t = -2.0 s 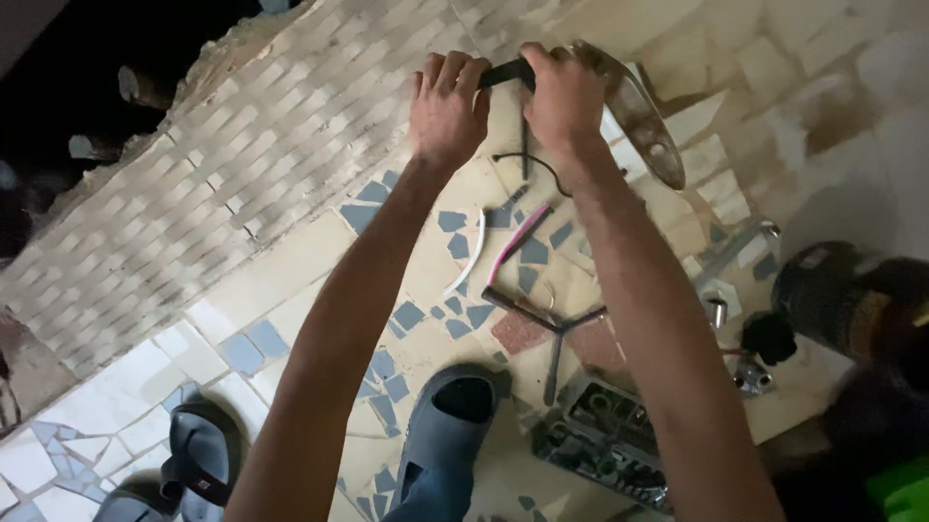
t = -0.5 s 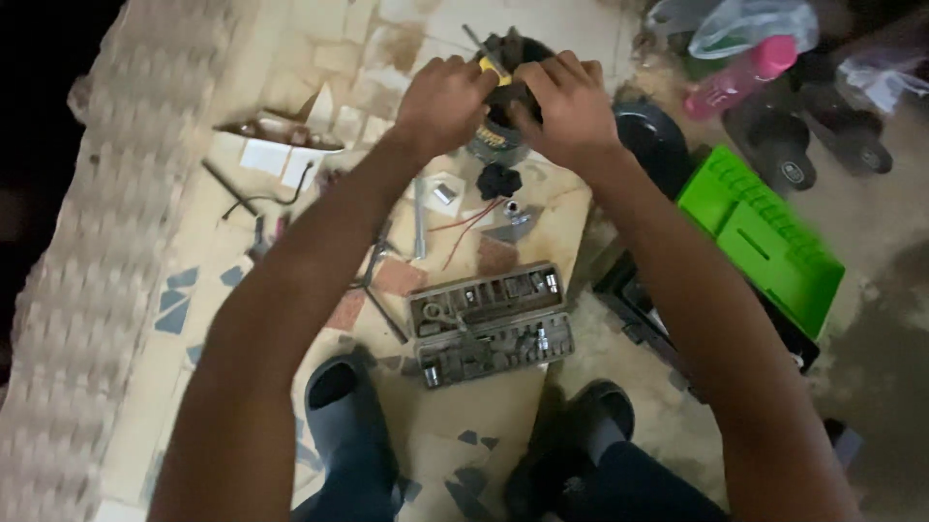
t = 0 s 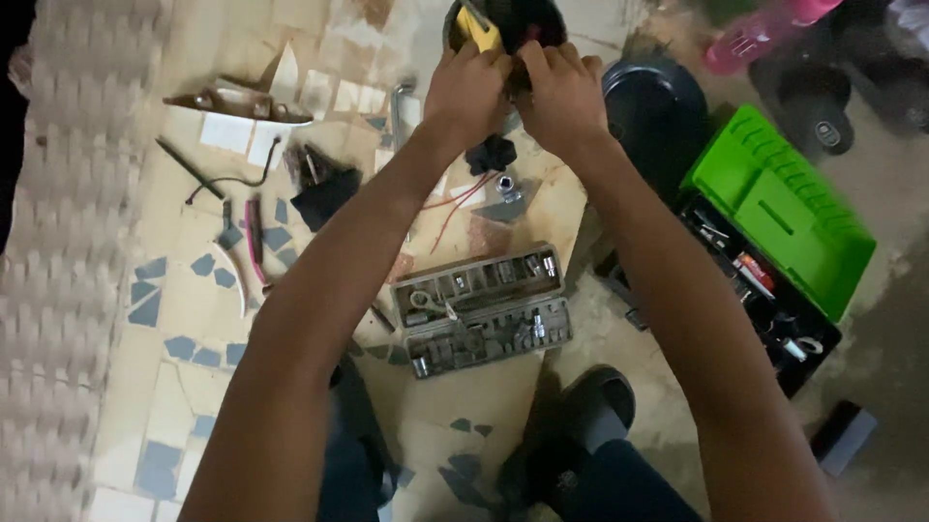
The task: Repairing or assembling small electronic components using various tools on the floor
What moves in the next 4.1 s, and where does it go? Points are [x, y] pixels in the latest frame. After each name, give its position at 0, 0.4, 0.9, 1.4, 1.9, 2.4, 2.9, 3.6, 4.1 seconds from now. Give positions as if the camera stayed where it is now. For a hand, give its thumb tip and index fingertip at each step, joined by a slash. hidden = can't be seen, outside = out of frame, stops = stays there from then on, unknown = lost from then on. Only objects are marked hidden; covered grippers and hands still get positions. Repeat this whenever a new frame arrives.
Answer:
small crumpled black rag: [491, 154] [491, 154] [484, 150] [483, 154] [457, 161] [455, 139] [526, 48] hidden hidden
left hand: [501, 92]/[505, 72] [467, 102]/[464, 88] [460, 166]/[461, 144] [472, 185]/[471, 132] [448, 149]/[448, 150] [444, 139]/[443, 120] [518, 73]/[513, 29] [453, 103]/[456, 91] [326, 220]/[303, 191]
right hand: [525, 90]/[525, 61] [503, 96]/[509, 86] [489, 168]/[475, 158] [481, 177]/[479, 164] [459, 142]/[457, 125] [462, 147]/[467, 144] [552, 45]/[554, 24] [499, 87]/[496, 81] [351, 211]/[329, 182]

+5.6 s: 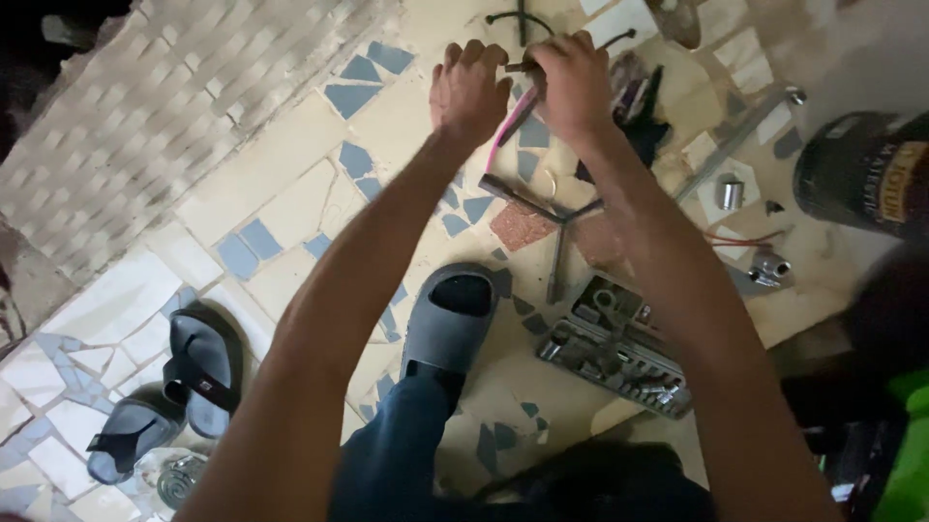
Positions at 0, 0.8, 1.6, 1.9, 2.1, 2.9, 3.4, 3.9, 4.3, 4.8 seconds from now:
short metal bit: [517, 67] [797, 182] outside outside outside outside [786, 514] hidden hidden hidden
left hand: [505, 82]/[506, 61] [793, 181]/[764, 174] outside outside outside outside outside outside outside outside
right hand: [538, 84]/[533, 60] [813, 204]/[796, 187] outside outside outside outside [773, 508]/[769, 504] outside outside outside

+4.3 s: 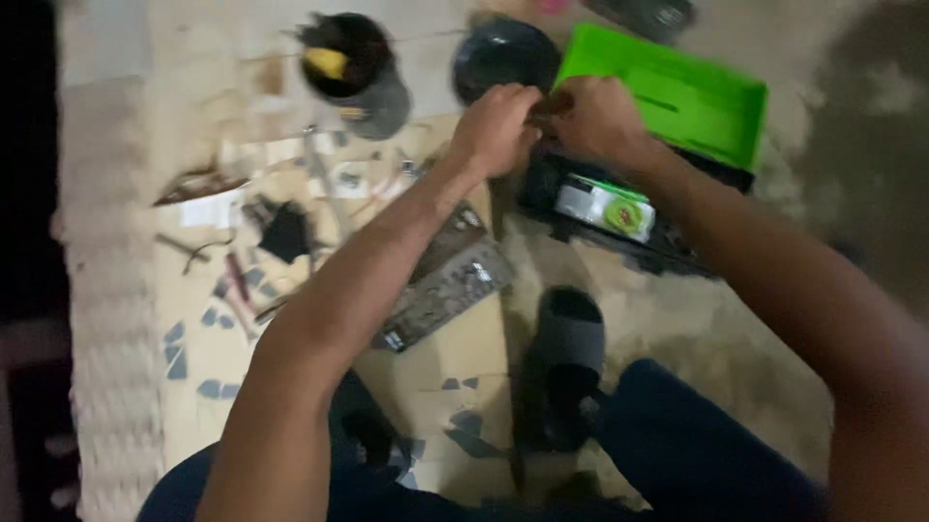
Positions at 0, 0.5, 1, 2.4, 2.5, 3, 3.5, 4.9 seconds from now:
bent black cable: [208, 245] [208, 245] hidden [194, 195] [196, 178] [280, 37] [347, 51] hidden
left hand: [538, 133]/[539, 106] [265, 145]/[251, 119] [180, 217]/[177, 206] [196, 202]/[207, 197] [198, 183]/[205, 189] [276, 51]/[287, 60] [339, 75]/[345, 69] [299, 131]/[300, 125]
right hand: [553, 119]/[559, 113] [300, 125]/[304, 116] [232, 186]/[223, 181] [207, 192]/[207, 191] [211, 173]/[220, 172] [296, 24]/[304, 31] [366, 42]/[372, 36] [320, 111]/[324, 108]

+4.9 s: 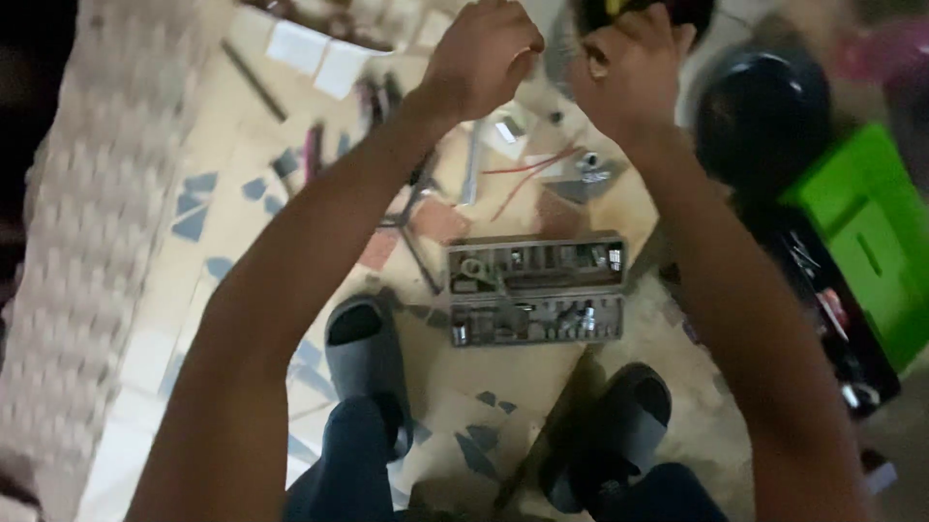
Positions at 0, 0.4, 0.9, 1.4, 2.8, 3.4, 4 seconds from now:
white toothbrush: hidden hidden hidden [263, 170] [503, 169] [709, 55] [739, 36]
left hand: [527, 58]/[535, 50] [344, 94]/[342, 98] [303, 144]/[298, 161] [296, 199]/[282, 185] [490, 164]/[485, 162] [623, 67]/[645, 48] [675, 44]/[685, 43]
right hand: [576, 52]/[581, 51] [388, 104]/[393, 109] [323, 147]/[307, 148] [300, 174]/[284, 168] [523, 165]/[523, 160] [759, 39]/[751, 54] [759, 30]/[752, 14]

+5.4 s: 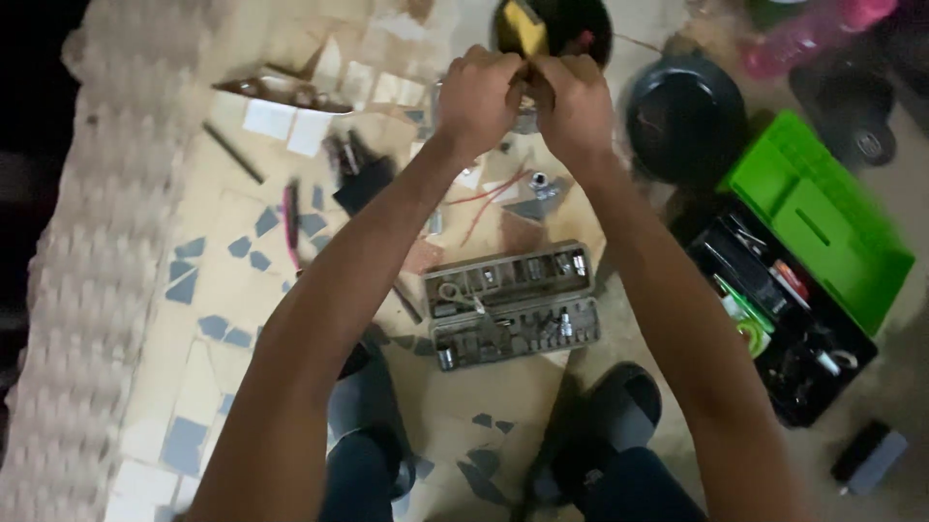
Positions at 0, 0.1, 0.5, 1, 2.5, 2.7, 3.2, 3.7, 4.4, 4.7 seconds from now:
pink toothbrush: [289, 225] [289, 225] [289, 225] [289, 225] [237, 193] [245, 156] [371, 87] [534, 74] [574, 73] [565, 76]
left hand: [513, 87]/[509, 82] [480, 86]/[479, 85] [309, 119]/[311, 120] [173, 179]/[175, 175] [241, 214]/[243, 216] [240, 177]/[241, 179] [340, 102]/[340, 94] [494, 80]/[507, 69] [546, 85]/[560, 74] [540, 83]/[544, 74]
right hand: [538, 74]/[529, 65] [503, 76]/[493, 69] [331, 113]/[324, 100] [226, 156]/[210, 145] [260, 166]/[248, 173] [282, 136]/[261, 138] [426, 83]/[404, 77] [559, 64]/[558, 58] [581, 72]/[586, 56] [583, 60]/[578, 50]

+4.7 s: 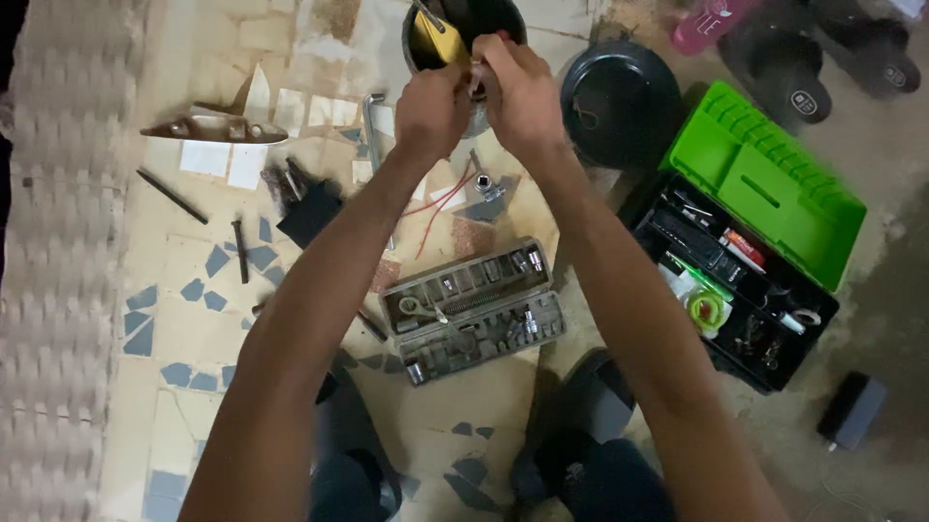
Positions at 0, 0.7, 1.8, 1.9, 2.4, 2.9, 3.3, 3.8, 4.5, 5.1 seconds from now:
larger black cloth: [309, 215] [309, 215] [309, 215] [309, 215] [309, 215] [315, 217] [330, 222] [334, 180] [437, 155] [462, 221]
small clear plastic packet: [276, 184] [276, 184] [276, 184] [276, 184] [276, 184] [276, 184] [276, 184] [276, 194] [396, 188] [423, 187]
left hand: [459, 90]/[464, 80] [479, 84]/[474, 85] [479, 92]/[473, 91] [474, 96]/[474, 92] [367, 118]/[369, 115] [297, 226]/[287, 212] [300, 224]/[303, 215] [285, 218]/[275, 208] [395, 199]/[389, 183] [417, 181]/[410, 167]
right hand: [478, 66]/[476, 56] [502, 80]/[497, 71] [495, 89]/[491, 68] [493, 87]/[486, 68] [424, 90]/[424, 86] [335, 214]/[316, 194] [337, 224]/[327, 209] [319, 172]/[340, 159] [440, 161]/[450, 168] [466, 224]/[474, 224]

